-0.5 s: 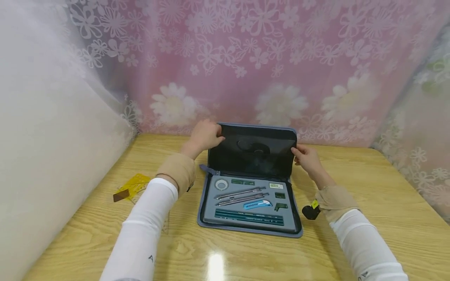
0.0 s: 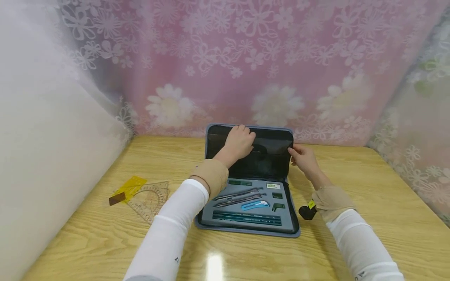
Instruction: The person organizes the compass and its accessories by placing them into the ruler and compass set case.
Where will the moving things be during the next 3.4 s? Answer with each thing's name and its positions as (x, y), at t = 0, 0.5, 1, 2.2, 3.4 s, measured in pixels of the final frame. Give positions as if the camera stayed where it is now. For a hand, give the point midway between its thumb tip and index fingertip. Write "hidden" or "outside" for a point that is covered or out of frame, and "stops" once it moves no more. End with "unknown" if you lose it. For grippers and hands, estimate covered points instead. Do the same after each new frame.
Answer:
clear drafting template with curved cutout: (257, 151) (260, 151) (264, 149) (266, 151) (264, 156)
left hand: (256, 142) (257, 141) (260, 139) (258, 147) (254, 156)

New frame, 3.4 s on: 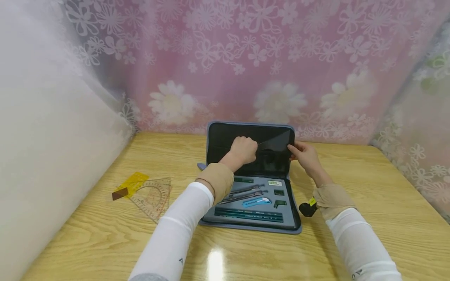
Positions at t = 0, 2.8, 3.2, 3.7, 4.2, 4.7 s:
small brown rectangular card: (120, 194) (123, 165) (165, 141) (213, 132) (225, 135) (226, 139)
left hand: (256, 154) (130, 168) (174, 144) (220, 136) (231, 136) (230, 140)

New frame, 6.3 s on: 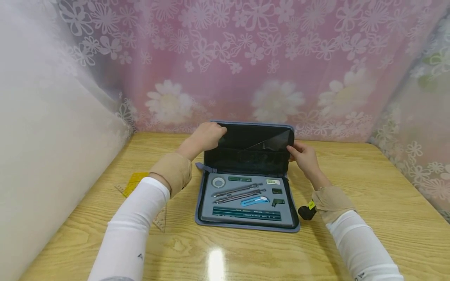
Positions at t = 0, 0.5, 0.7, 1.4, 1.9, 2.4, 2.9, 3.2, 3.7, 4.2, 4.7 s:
left hand: (226, 136) (225, 142) (225, 147) (220, 149) (221, 153) (200, 137) (160, 151) (146, 172) (147, 184) (155, 185) (156, 184)

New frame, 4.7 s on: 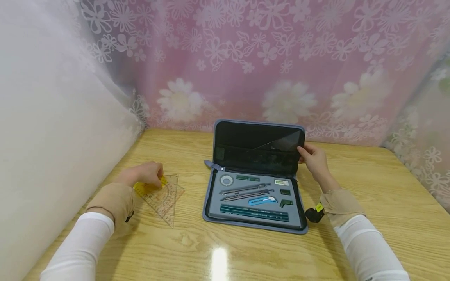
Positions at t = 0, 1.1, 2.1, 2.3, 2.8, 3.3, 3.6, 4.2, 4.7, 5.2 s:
yellow plastic stencil: (150, 184) (153, 180) (156, 179) (158, 178) (164, 151) (225, 132) (258, 138) (288, 142) (286, 145) (284, 153)
clear set square with protractor cutout: (161, 193) (165, 189) (169, 183) stops
clear set square with red markings: (167, 197) (173, 191) (180, 186) stops
left hand: (166, 180) (171, 173) (165, 174) (165, 172) (175, 143) (229, 127) (264, 131) (286, 143) (286, 146) (285, 152)

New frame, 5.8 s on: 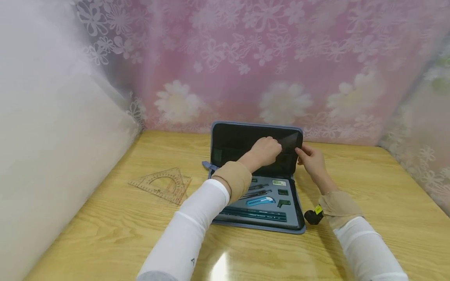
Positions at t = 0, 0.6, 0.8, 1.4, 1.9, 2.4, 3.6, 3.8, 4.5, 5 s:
clear set square with protractor cutout: (165, 184) (165, 184) (165, 184) (165, 183) (166, 184) (168, 188) (163, 162) (168, 152) (219, 125) (253, 124)
clear set square with red markings: (178, 187) (178, 187) (178, 187) (178, 187) (180, 188) (185, 190) (186, 207) stops
left hand: (279, 155) (220, 155) (187, 157) (180, 173) (181, 173) (178, 175) (171, 147) (176, 139) (222, 116) (255, 117)

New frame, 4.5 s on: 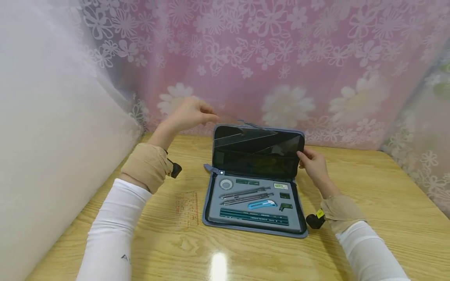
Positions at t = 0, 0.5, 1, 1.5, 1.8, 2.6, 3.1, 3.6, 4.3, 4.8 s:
clear set square with protractor cutout: (226, 130) (257, 129) (258, 134) (258, 134) (259, 132) (259, 138) (261, 138) (261, 144) (259, 146) (260, 151)
left hand: (225, 119) (257, 120) (259, 123) (261, 123) (262, 121) (262, 125) (263, 125) (259, 133) (260, 136) (263, 142)

